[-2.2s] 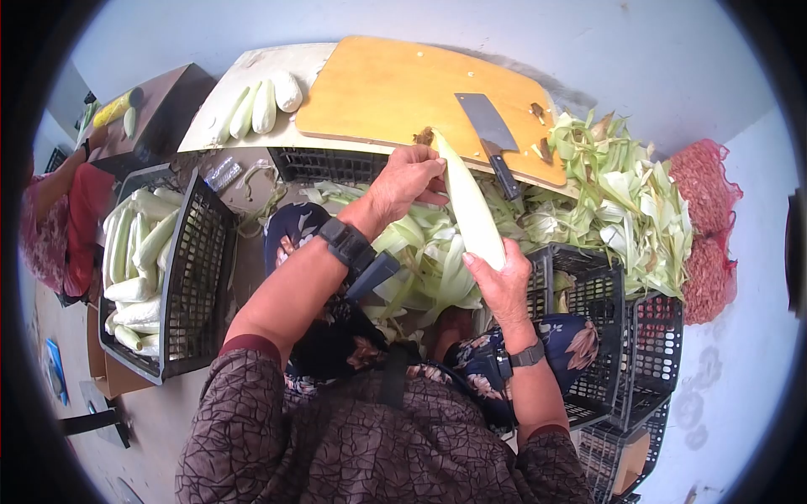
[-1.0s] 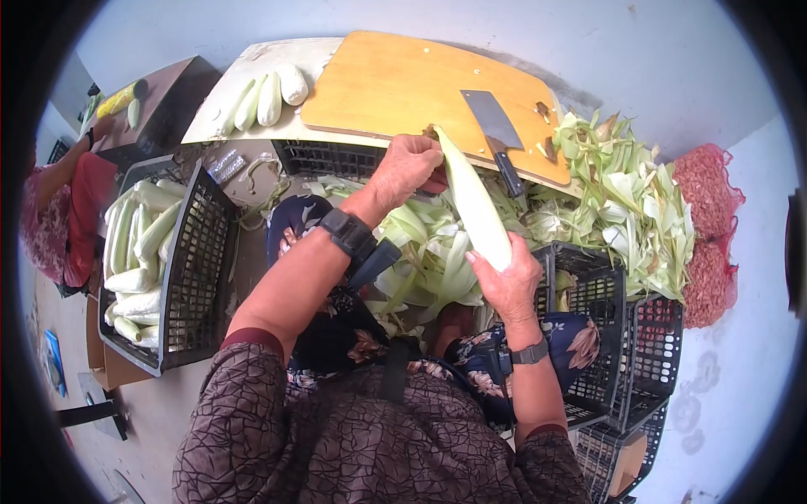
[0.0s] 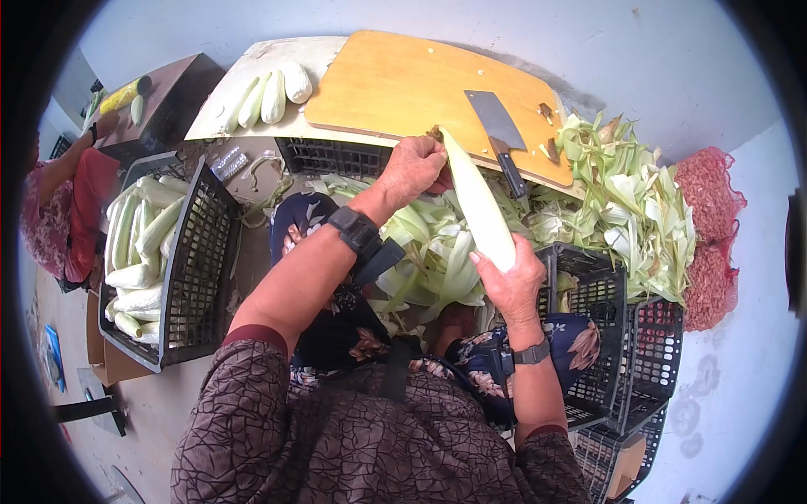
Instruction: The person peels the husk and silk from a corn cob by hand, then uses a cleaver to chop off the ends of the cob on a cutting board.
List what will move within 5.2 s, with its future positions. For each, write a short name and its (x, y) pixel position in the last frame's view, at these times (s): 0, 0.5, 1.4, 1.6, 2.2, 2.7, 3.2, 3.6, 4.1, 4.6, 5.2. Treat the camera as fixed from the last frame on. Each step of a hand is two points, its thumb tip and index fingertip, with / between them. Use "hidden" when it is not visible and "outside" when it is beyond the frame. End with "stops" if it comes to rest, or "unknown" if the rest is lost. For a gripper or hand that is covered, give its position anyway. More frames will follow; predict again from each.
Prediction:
pale green corn cob: (480, 205) (483, 209) (477, 214) (477, 213) (476, 212) (475, 212) (477, 212) (474, 213) (531, 199) (569, 209) (539, 197)
left hand: (444, 154)/(449, 164) (443, 153)/(454, 165) (445, 153)/(449, 161) (444, 154)/(449, 161) (440, 152)/(448, 159) (442, 149)/(452, 161) (443, 145)/(454, 149) (445, 150)/(456, 154) (446, 148)/(453, 157) (475, 295)/(457, 307) (484, 186)/(478, 190)
right hand: (476, 257)/(507, 235) (496, 248)/(488, 250) (485, 250)/(481, 249) (485, 250)/(481, 249) (479, 254)/(480, 251) (491, 253)/(479, 252) (498, 248)/(476, 250) (497, 252)/(474, 255) (548, 230)/(519, 227) (580, 226)/(558, 220) (538, 227)/(520, 230)

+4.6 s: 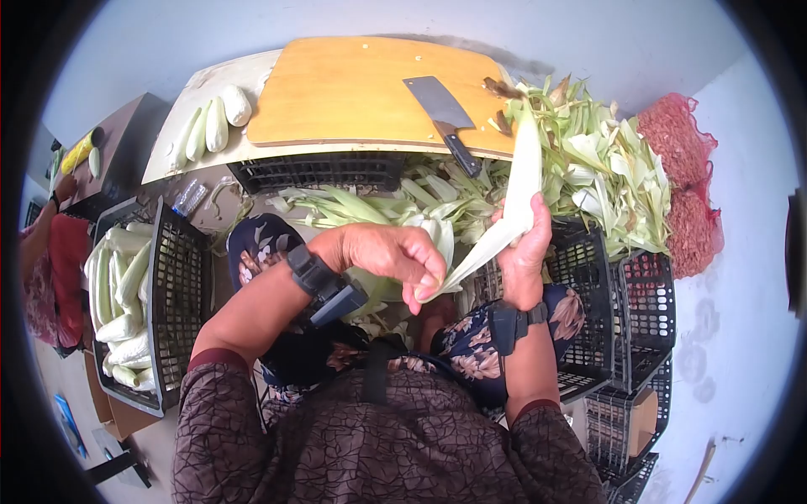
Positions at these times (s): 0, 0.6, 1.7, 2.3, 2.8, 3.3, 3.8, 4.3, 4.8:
pale green corn cob: (525, 179) (488, 173) (423, 172) (452, 199) (452, 207) (435, 200) (434, 185) (422, 185) (435, 197)
left hand: (434, 287)/(419, 302) (425, 173)/(424, 178) (417, 166)/(443, 163) (429, 238)/(432, 197) (419, 239)/(433, 193) (437, 219)/(443, 186) (424, 184)/(451, 165) (432, 188)/(429, 169) (437, 203)/(443, 179)
right hand: (539, 195)/(515, 192) (492, 204)/(476, 210) (431, 234)/(424, 249) (475, 209)/(471, 203) (487, 208)/(480, 208) (467, 224)/(465, 205) (422, 253)/(405, 238) (414, 255)/(439, 239) (421, 250)/(428, 233)

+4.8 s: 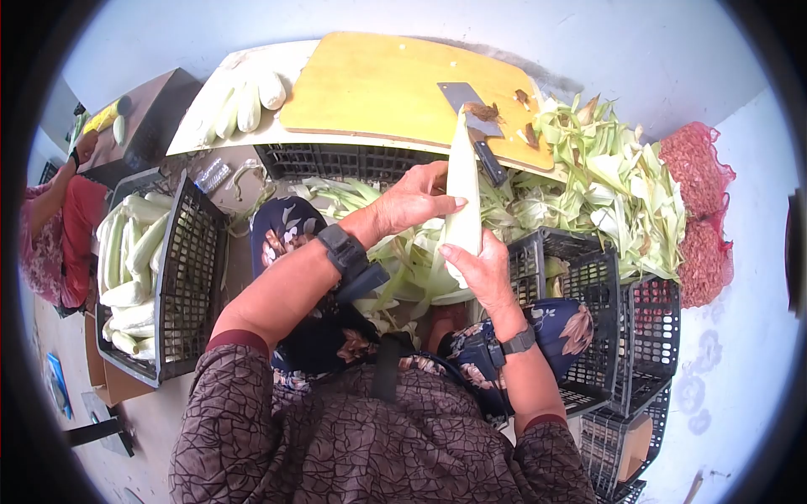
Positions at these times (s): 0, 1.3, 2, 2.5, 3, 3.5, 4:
pale green corn cob: (463, 199) (466, 209) (466, 207) (541, 203) (537, 202) (587, 220) (489, 205)
corn husk leaf: hidden (437, 166) (436, 177) (473, 258) (478, 285) (410, 332) (425, 316)
left hand: (464, 205)/(471, 183) (434, 181)/(442, 190) (435, 162)/(444, 166) (468, 254)/(464, 272) (479, 293)/(467, 305) (431, 334)/(423, 336) (449, 217)/(473, 185)
right hand: (444, 249)/(451, 234) (465, 232)/(464, 235) (469, 233)/(458, 234) (561, 212)/(524, 207) (553, 214)/(513, 211) (604, 218)/(584, 213) (517, 215)/(483, 222)

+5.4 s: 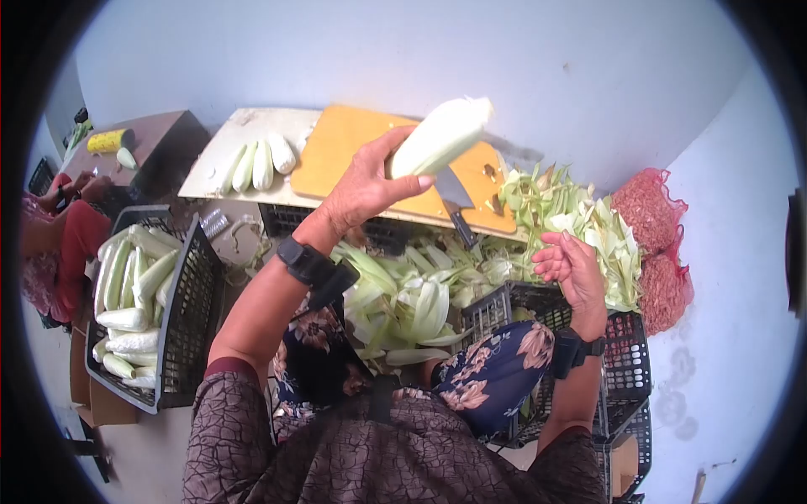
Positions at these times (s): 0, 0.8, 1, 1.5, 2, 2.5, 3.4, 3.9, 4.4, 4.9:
pale green corn cob: (438, 142) (408, 153) (397, 165) (399, 167) (444, 175) (455, 175) (463, 176) (462, 191) (466, 193) (460, 197)
steel cleaver with dark handle: (454, 195) (454, 195) (448, 188) (450, 190) (541, 129) (484, 140) (429, 209) (432, 229) (435, 231) (433, 239)
left hand: (432, 180)/(429, 139) (415, 147)/(421, 137) (404, 160)/(410, 153) (412, 175)/(408, 156) (460, 183)/(452, 165) (471, 193)/(457, 168) (469, 199)/(461, 177) (465, 210)/(457, 195) (473, 201)/(466, 195) (459, 201)/(458, 198)
right hand: (566, 232)/(544, 239) (464, 241)/(479, 224) (457, 234)/(470, 219) (454, 222)/(461, 211) (517, 185)/(516, 187) (499, 199)/(510, 183) (482, 225)/(496, 202) (479, 230)/(497, 210) stops

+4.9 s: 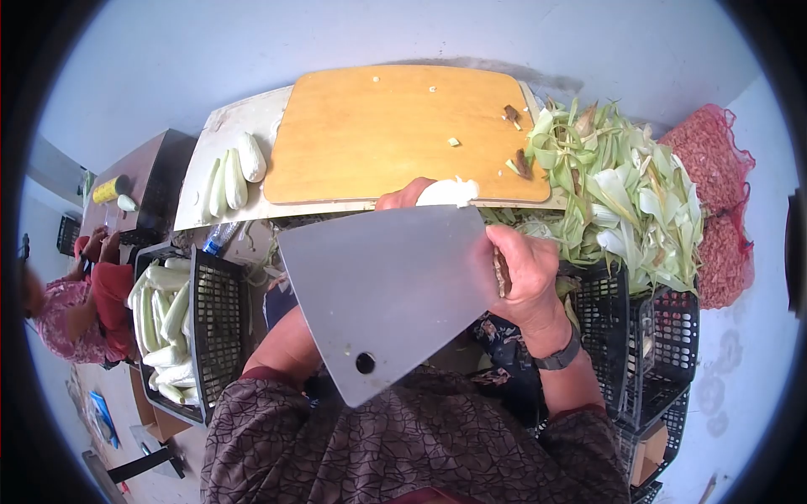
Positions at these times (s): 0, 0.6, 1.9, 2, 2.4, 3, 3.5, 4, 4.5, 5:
pale green corn cob: (445, 197) (445, 211) (438, 209) (438, 210) (439, 214) (459, 263) (434, 203) (441, 198) (436, 197) (437, 204)
steel cleaver with dark handle: (393, 290) (559, 127) (400, 297) (400, 301) (398, 313) (504, 162) (498, 157) (402, 280) (404, 284) (398, 299)
left hand: (445, 203)/(441, 199) (465, 243)/(455, 204) (460, 236)/(446, 195) (459, 235)/(444, 196) (454, 234)/(440, 202) (457, 283)/(467, 246) (451, 237)/(445, 180) (459, 218)/(452, 188) (456, 218)/(439, 184) (455, 217)/(438, 189)
right hand: (470, 260)/(489, 232) (547, 192)/(553, 198) (476, 269)/(504, 237) (474, 272)/(504, 239) (473, 277)/(500, 244) (543, 211)/(554, 218) (524, 218)/(536, 214) (476, 273)/(504, 239) (476, 264)/(501, 241) (471, 267)/(494, 245)

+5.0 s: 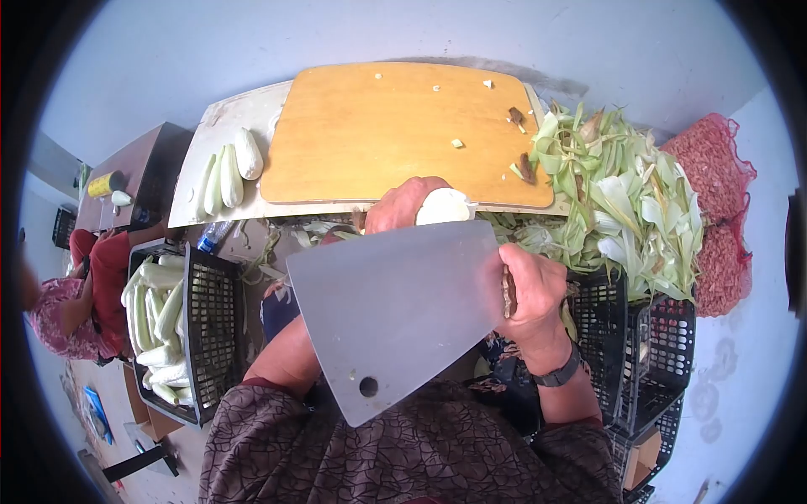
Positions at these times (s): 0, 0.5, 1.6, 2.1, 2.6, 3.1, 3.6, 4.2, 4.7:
pale green corn cob: (444, 210) (441, 229) (414, 242) (400, 208) (432, 203) (432, 206) (433, 206) (417, 204) (383, 192)
steel cleaver with dark handle: (401, 309) (552, 158) (503, 158) (458, 222) (405, 279) (396, 292) (398, 284) (520, 147) (464, 162)
left hand: (462, 225)/(445, 195) (458, 260)/(448, 207) (404, 181)/(416, 186) (437, 235)/(422, 187) (446, 238)/(437, 191) (448, 232)/(428, 183) (455, 229)/(431, 190) (448, 236)/(423, 183) (394, 164)/(378, 145)
right hand: (477, 277)/(502, 256) (563, 204)/(573, 212) (510, 227)/(523, 232) (499, 248)/(511, 236) (476, 276)/(501, 247) (473, 282)/(496, 255) (468, 281)/(495, 254) (540, 201)/(556, 209) (472, 177)/(475, 187)

